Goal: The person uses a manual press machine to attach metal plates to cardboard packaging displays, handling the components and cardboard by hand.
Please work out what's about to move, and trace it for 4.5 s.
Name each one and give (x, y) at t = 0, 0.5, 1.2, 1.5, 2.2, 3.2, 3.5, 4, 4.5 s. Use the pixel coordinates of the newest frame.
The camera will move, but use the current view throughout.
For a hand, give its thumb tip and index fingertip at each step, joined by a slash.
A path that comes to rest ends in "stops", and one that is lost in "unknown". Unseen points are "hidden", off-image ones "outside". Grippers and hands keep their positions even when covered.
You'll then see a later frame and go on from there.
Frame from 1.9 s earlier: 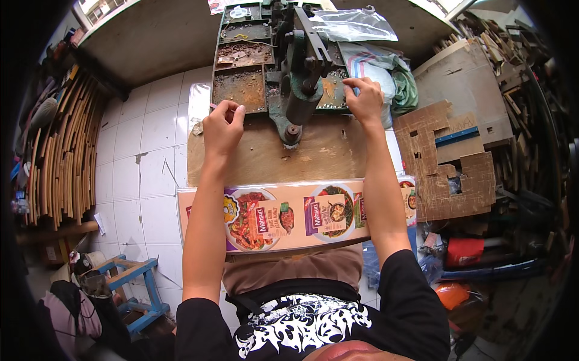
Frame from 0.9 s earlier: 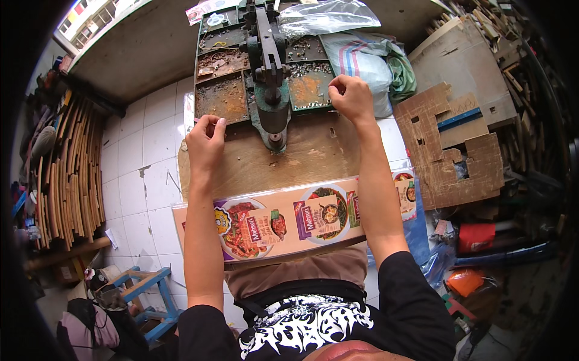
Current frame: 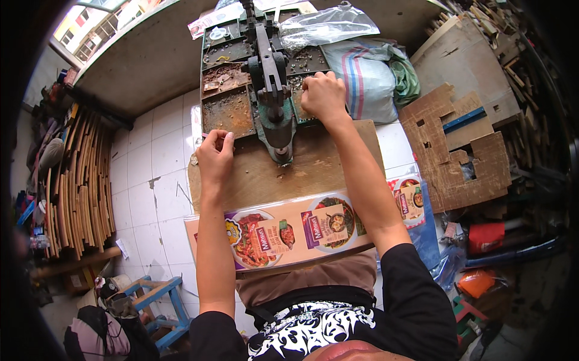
small thin metal pin: hidden hidden hidden hidden hidden hidden hidden (292, 119) (229, 169)
left hand: (230, 133)/(229, 137) (229, 134)/(228, 138) (231, 134)/(230, 137) (230, 133)/(230, 137) (230, 133)/(230, 137) (232, 133)/(232, 137) (234, 132)/(234, 135) (226, 141)/(238, 129) (215, 181)/(245, 157)
right hand: (308, 90)/(308, 88) (323, 78)/(315, 81) (305, 89)/(307, 88) (308, 89)/(309, 88) (314, 88)/(311, 92) (321, 109)/(323, 104) (324, 105)/(328, 103) (295, 116)/(301, 108) (241, 168)/(238, 158)

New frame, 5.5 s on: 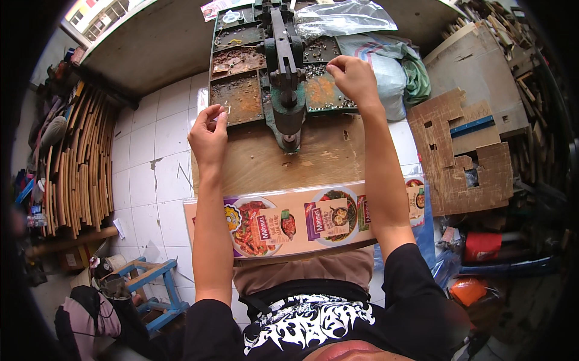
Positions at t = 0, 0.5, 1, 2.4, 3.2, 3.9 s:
small thin metal pin: (228, 110) (219, 119) (224, 123) stops
right hand: (328, 65)/(328, 64) (320, 79)/(306, 74) (326, 75)/(315, 71) (341, 78)/(339, 74) (318, 80)/(304, 75) (314, 75)/(305, 72)

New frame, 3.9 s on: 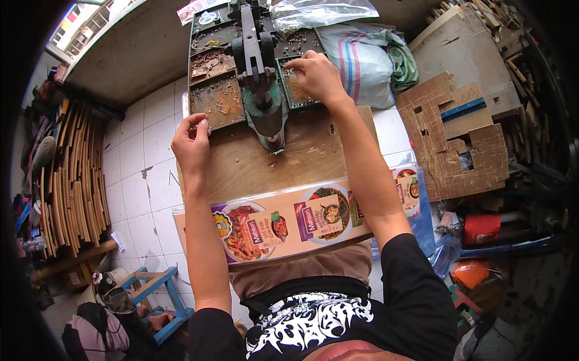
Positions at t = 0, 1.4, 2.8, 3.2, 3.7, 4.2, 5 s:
right hand: (298, 69)/(287, 67) (295, 72)/(293, 70) (291, 75)/(289, 72) (306, 77)/(305, 76) (292, 74)/(290, 72) (303, 51)/(295, 56) (321, 43)/(317, 43)

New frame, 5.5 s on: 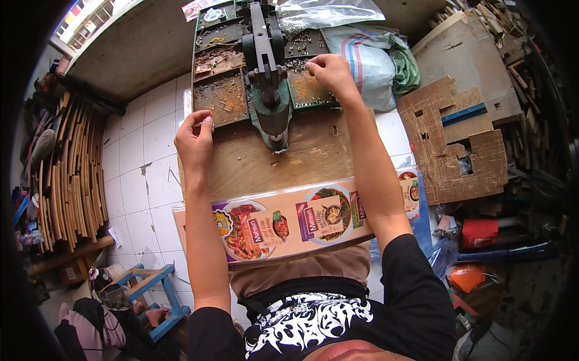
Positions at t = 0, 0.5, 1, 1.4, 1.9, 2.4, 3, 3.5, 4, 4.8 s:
right hand: (309, 64)/(310, 63) (340, 62)/(329, 56) (338, 65)/(327, 62) (335, 67)/(321, 64) (338, 68)/(325, 56) (339, 70)/(328, 65) (346, 60)/(334, 48) (343, 47)/(337, 49) (334, 84)/(333, 78) (398, 78)/(394, 75)

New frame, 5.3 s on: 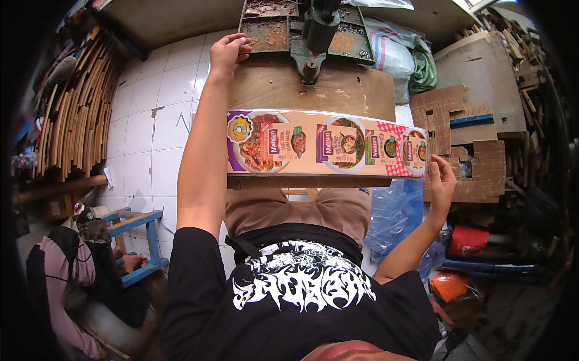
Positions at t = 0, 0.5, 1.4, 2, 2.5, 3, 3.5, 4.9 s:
left hand: (242, 38)/(245, 35) (173, 109)/(175, 100) (197, 152)/(194, 143) (198, 161)/(194, 149) (197, 163)/(193, 152) stops
right hand: (432, 162)/(431, 156) (425, 168)/(431, 162) (425, 161)/(431, 157) (359, 59)/(361, 56) (352, 50)/(350, 47) (344, 53)/(343, 52) (345, 49)/(347, 46) (346, 63)/(341, 62)

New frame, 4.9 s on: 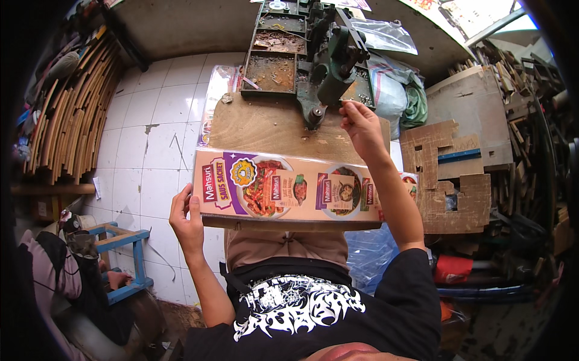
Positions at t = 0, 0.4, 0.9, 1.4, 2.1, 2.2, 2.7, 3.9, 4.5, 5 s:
long printed cardboard display sheet with grey back: (313, 189) (313, 189) (313, 189) (330, 219) (326, 223) (326, 225) (332, 237) (345, 196) (344, 182) (343, 183)
small metal eyelet: (341, 102) (319, 113) (319, 113) (319, 113) (319, 113) (319, 113) (319, 113) hidden hidden hidden
left hand: (193, 197)/(190, 186) (194, 187)/(190, 176) (195, 178)/(190, 174) (189, 194)/(175, 150) (262, 196)/(251, 164) (273, 201)/(264, 170) (291, 211)/(284, 183) (297, 134)/(295, 141) (295, 130)/(295, 134) (295, 129)/(295, 137)
right hand: (349, 109)/(344, 107) (431, 177)/(429, 173) (415, 195)/(417, 192) (474, 239)/(457, 243) (400, 219)/(391, 218) (386, 218)/(378, 215) (369, 229)/(371, 244) (377, 188)/(377, 205) (377, 178)/(380, 196) (376, 179)/(382, 196)

